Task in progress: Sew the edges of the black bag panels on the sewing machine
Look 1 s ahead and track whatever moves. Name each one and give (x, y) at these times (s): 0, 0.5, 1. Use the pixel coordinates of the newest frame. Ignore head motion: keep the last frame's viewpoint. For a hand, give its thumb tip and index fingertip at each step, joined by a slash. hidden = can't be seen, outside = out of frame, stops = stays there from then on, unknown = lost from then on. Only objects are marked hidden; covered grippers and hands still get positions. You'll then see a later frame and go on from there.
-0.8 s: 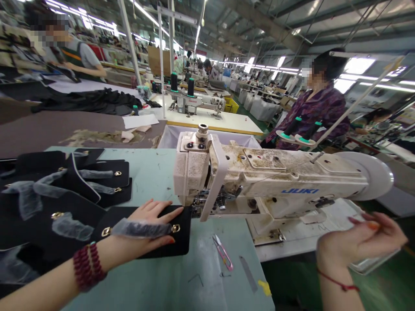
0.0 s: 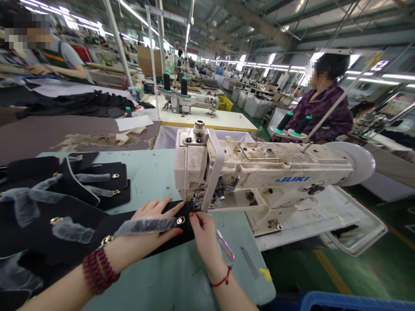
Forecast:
black bag panel with plastic-wrapped handle: (147, 232) (148, 224) (150, 222)
left hand: (177, 226)/(182, 204) (181, 223)/(184, 202) (182, 216)/(185, 204)
right hand: (192, 214)/(191, 225) (193, 212)/(192, 225) (192, 219)/(189, 233)

